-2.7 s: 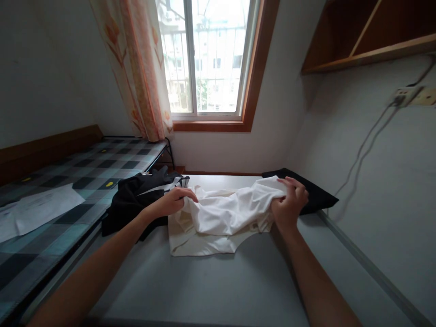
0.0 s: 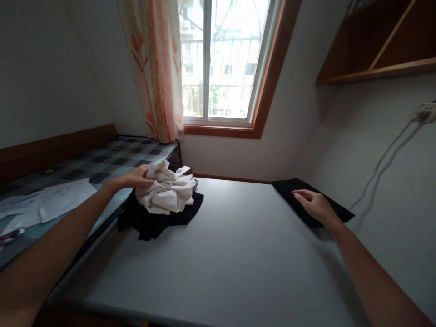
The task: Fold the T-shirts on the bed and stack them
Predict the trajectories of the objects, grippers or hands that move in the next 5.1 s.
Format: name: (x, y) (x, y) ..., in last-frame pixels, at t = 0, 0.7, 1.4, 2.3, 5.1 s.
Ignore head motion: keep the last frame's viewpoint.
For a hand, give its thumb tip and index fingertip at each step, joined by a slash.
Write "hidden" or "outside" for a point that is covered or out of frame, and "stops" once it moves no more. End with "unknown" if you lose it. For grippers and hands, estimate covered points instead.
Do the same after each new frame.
white T-shirt: hidden (173, 194) (194, 185) stops
black T-shirt with pink lettering: (312, 200) (310, 199) (240, 204) (267, 215) (148, 191)
right hand: (294, 193)/(292, 194) (306, 211)/(306, 213) (255, 191)/(251, 193) (269, 219)/(264, 211) (276, 185)/(275, 186)

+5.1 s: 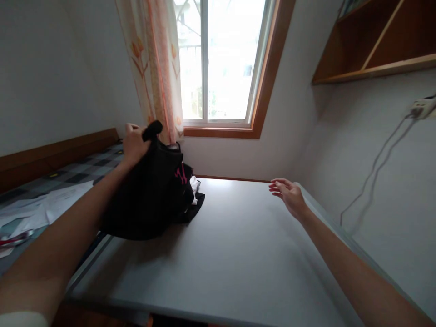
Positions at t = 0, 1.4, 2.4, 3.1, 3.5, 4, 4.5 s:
black T-shirt with pink lettering: (151, 191) (158, 202) (158, 202) (158, 202) (158, 202) (158, 202) (165, 203)
left hand: (155, 137)/(151, 135) (240, 217)/(237, 203) unknown
right hand: (273, 182)/(272, 183) (268, 204)/(268, 199) (258, 210)/(263, 201) unknown

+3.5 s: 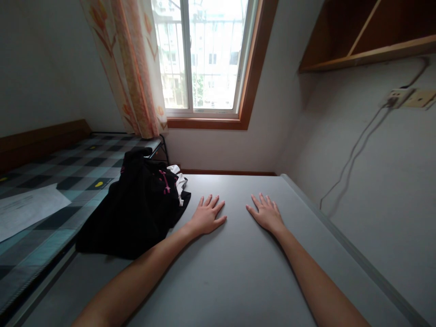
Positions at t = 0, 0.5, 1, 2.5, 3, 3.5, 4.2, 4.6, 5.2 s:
black T-shirt with pink lettering: (135, 207) (135, 207) (144, 207) (225, 223) (262, 209) (254, 218) (242, 221) (179, 222) (179, 230)

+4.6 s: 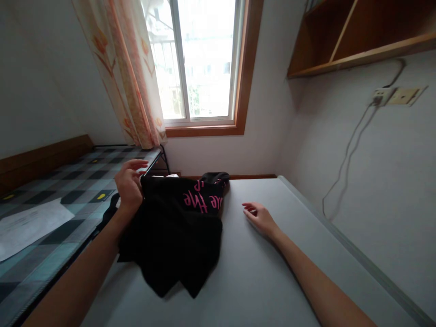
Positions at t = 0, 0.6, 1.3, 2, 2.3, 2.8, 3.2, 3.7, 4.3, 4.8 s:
black T-shirt with pink lettering: (178, 229) (179, 239) (235, 200) (259, 222) (263, 219) (260, 220) (265, 216) (269, 202) (230, 196) (229, 223)
left hand: (139, 170)/(148, 166) (187, 206)/(186, 195) (203, 165)/(203, 167) (226, 271)/(240, 242) (220, 226)/(221, 223) (209, 196)/(210, 195) (220, 203)/(223, 201) (230, 213)/(229, 208) (203, 193)/(202, 196) (188, 207)/(195, 205)
right hand: (245, 210)/(242, 206) (218, 197)/(219, 190) (296, 148)/(302, 147) (318, 239)/(293, 219) (360, 222)/(346, 219) (269, 241)/(260, 205) (238, 213)/(232, 211) (266, 161)/(265, 152) (286, 134)/(283, 135) (269, 198)/(270, 188)

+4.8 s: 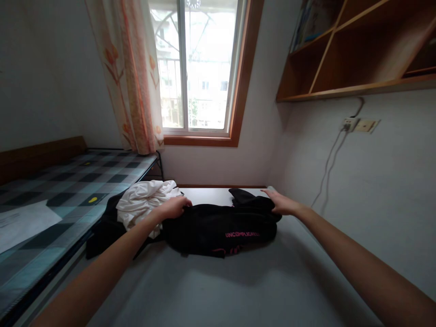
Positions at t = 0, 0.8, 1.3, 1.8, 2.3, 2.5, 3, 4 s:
black T-shirt with pink lettering: (223, 227) (231, 226) (230, 227) (233, 226) (227, 227) (226, 221) (234, 181) (258, 263)
left hand: (185, 211)/(192, 210) (194, 204)/(195, 206) (191, 209)/(193, 211) (191, 197)/(192, 200) (196, 222)/(190, 213) (185, 210)/(186, 205) (174, 163)/(175, 156) unknown
right hand: (260, 205)/(261, 196) (309, 223)/(306, 218) (280, 213)/(276, 208) unknown

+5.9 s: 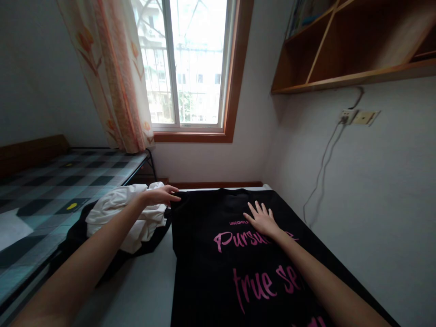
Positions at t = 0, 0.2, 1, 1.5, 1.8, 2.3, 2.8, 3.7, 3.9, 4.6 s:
black T-shirt with pink lettering: (255, 268) (256, 265) (256, 267) (252, 263) (249, 256) (252, 243) (253, 243) (257, 253) stops
left hand: (181, 199)/(178, 196) (179, 196)/(178, 193) (192, 200)/(192, 200) (201, 196)/(198, 197) (200, 193)/(199, 193) (205, 187)/(209, 187) (188, 193)/(194, 196) (170, 210)/(171, 200) (173, 215)/(173, 206) (173, 208)/(175, 202)
right hand: (244, 214)/(249, 203) (244, 211)/(249, 201) (250, 202)/(250, 199) (260, 193)/(260, 190) (263, 188)/(263, 186) (251, 185)/(253, 181) (248, 191)/(250, 188) (246, 206)/(247, 200) (247, 207)/(248, 202) (247, 210)/(247, 204)

